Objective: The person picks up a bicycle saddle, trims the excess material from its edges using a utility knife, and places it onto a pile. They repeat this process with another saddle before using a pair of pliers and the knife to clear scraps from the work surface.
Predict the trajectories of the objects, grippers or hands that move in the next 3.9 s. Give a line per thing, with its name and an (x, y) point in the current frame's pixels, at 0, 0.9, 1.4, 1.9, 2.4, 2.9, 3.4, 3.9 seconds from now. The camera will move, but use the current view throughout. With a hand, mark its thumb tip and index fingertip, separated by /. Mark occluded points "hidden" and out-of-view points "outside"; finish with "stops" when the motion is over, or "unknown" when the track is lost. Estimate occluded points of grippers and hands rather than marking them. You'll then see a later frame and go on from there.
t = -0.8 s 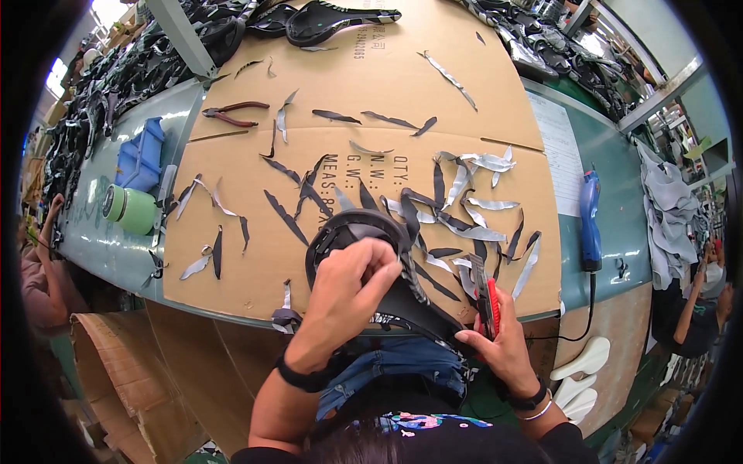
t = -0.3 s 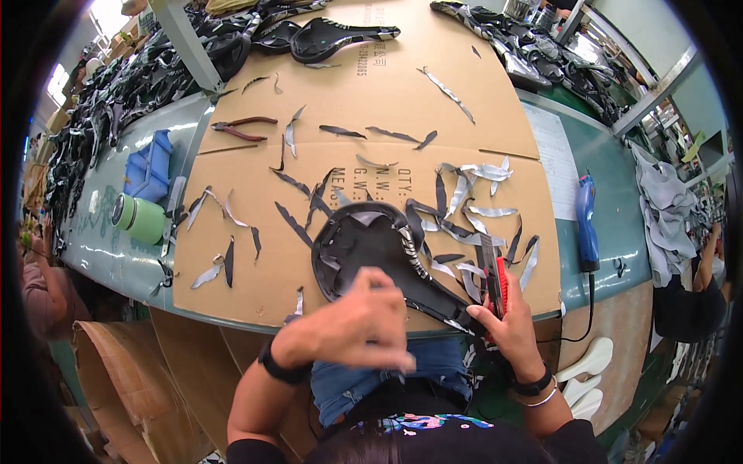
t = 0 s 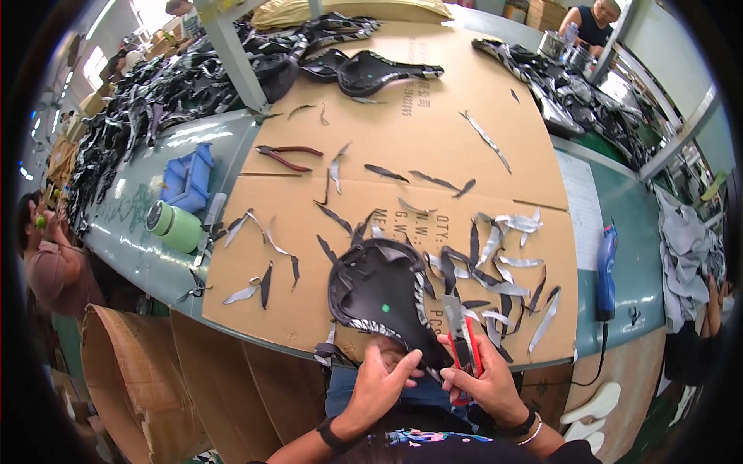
red utility knife: (463, 342) (528, 262) (495, 383) (274, 332) (271, 311) (265, 317) stops
red-handled pliers: (286, 155) (286, 155) (286, 155) (286, 155) (282, 155) (286, 282) (285, 294) (291, 298)
bunch of trimmed scraps: (485, 269) (477, 270) (436, 398) hidden hidden hidden hidden hidden
left hand: (419, 357)/(417, 355) (422, 248)/(418, 219) (381, 426)/(389, 407) (276, 335)/(290, 318) (261, 312)/(285, 305) (259, 322)/(279, 314) (258, 329)/(276, 318) (260, 328)/(280, 319)
right hand: (446, 376)/(453, 340) (521, 264)/(521, 245) (494, 398)/(496, 373) (328, 280)/(326, 253) (300, 172)/(298, 153) (314, 300)/(305, 279) (316, 317)/(306, 296) (312, 322)/(314, 306)

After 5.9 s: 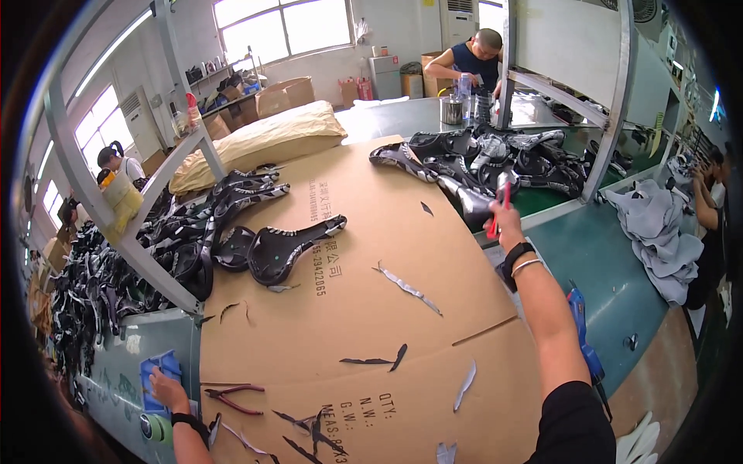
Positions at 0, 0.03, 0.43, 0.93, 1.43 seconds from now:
red utility knife: (499, 206) (506, 201) (477, 343) (483, 407) (483, 407)
white and black patterned saddle: (470, 202) (476, 200) (481, 265) stops
left hand: (162, 376)/(156, 368) (162, 376)/(156, 369) (142, 320)/(138, 309) outside (414, 19)/(400, 27)
right hand: (492, 201)/(494, 204) (496, 197)/(498, 200) (485, 363)/(470, 330) (638, 323)/(616, 288) (556, 109)/(547, 92)

